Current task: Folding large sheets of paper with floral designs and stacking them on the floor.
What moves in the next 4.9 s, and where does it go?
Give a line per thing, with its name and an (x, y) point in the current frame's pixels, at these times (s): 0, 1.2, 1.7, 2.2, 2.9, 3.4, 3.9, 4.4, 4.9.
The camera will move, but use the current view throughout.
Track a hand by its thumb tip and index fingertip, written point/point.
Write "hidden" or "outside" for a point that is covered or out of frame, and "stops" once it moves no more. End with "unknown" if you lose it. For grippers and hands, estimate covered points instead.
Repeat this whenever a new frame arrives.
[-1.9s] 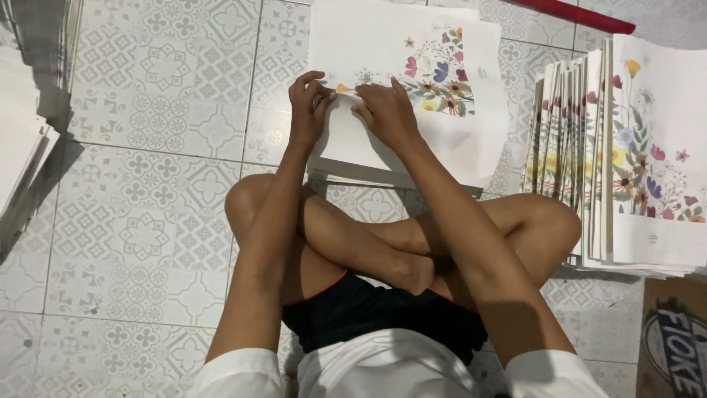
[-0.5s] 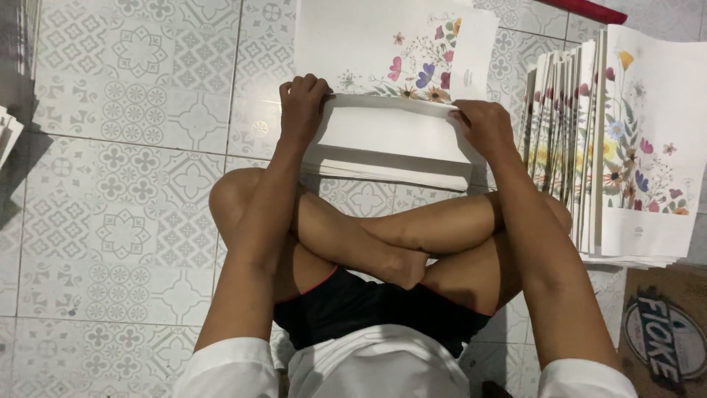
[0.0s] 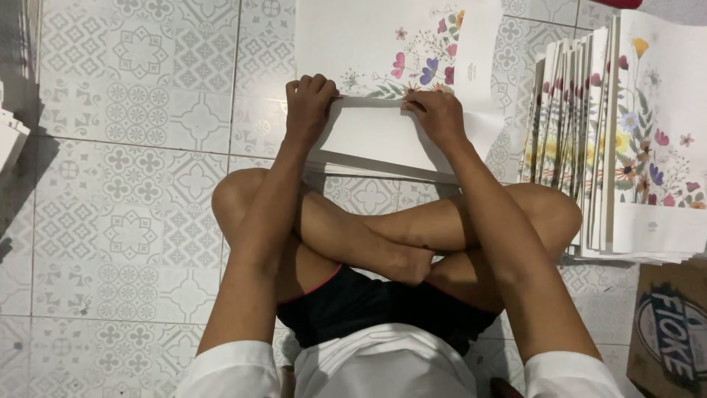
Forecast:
large white paper sheet with floral print: (394, 61) (404, 65) (400, 69) (398, 63) (397, 74) (398, 79) (401, 75) (399, 71) (397, 66)
left hand: (340, 96)/(333, 95) (342, 104)/(344, 104) (332, 120)/(337, 109) (330, 120)/(354, 95) (355, 131)/(355, 102) (352, 126)/(355, 101) (388, 126)/(379, 95) (387, 111)/(373, 85) (355, 114)/(331, 85)
right hand: (407, 108)/(406, 100) (462, 120)/(459, 111) (466, 127)/(459, 117) (453, 125)/(451, 97) (428, 129)/(431, 100) (432, 127)/(424, 103) (437, 131)/(422, 109) (426, 128)/(417, 110) (423, 127)/(419, 107)

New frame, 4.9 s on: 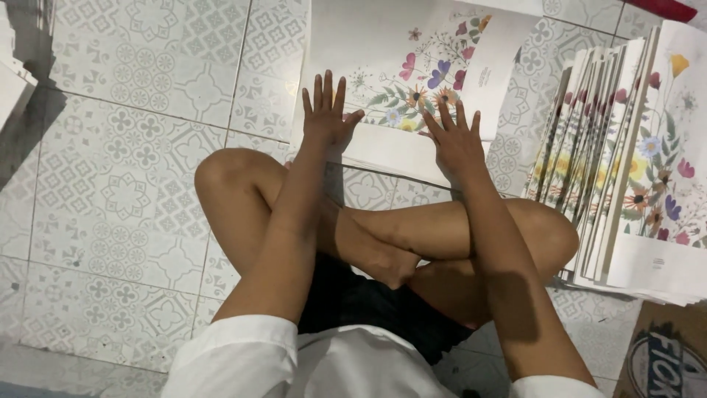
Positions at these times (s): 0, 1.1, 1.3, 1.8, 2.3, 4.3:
right hand: (429, 134)/(427, 112) (379, 116)/(391, 87) (420, 115)/(437, 91) (465, 113)/(506, 105) (484, 113)/(499, 112) (437, 123)/(434, 106)

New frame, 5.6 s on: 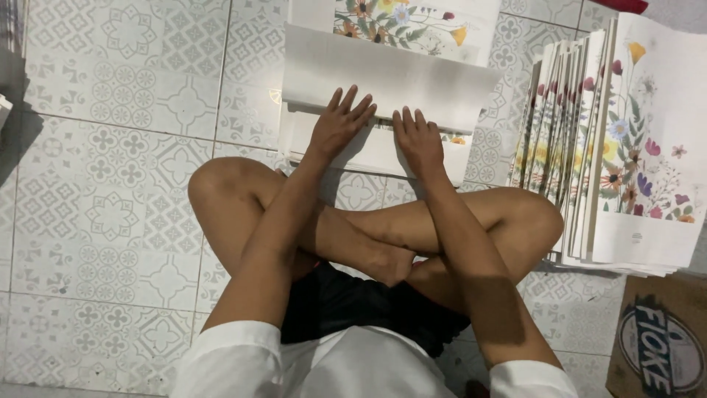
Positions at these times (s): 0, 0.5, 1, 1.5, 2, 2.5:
left hand: (361, 125)/(375, 105) (355, 127)/(376, 109) (354, 133)/(372, 117) (372, 134)/(372, 110) (344, 124)/(321, 101) (346, 123)/(321, 99)
right hand: (405, 125)/(394, 110) (403, 124)/(388, 103) (398, 134)/(388, 113) (384, 131)/(392, 110) (384, 131)/(392, 108) (363, 124)/(367, 103)

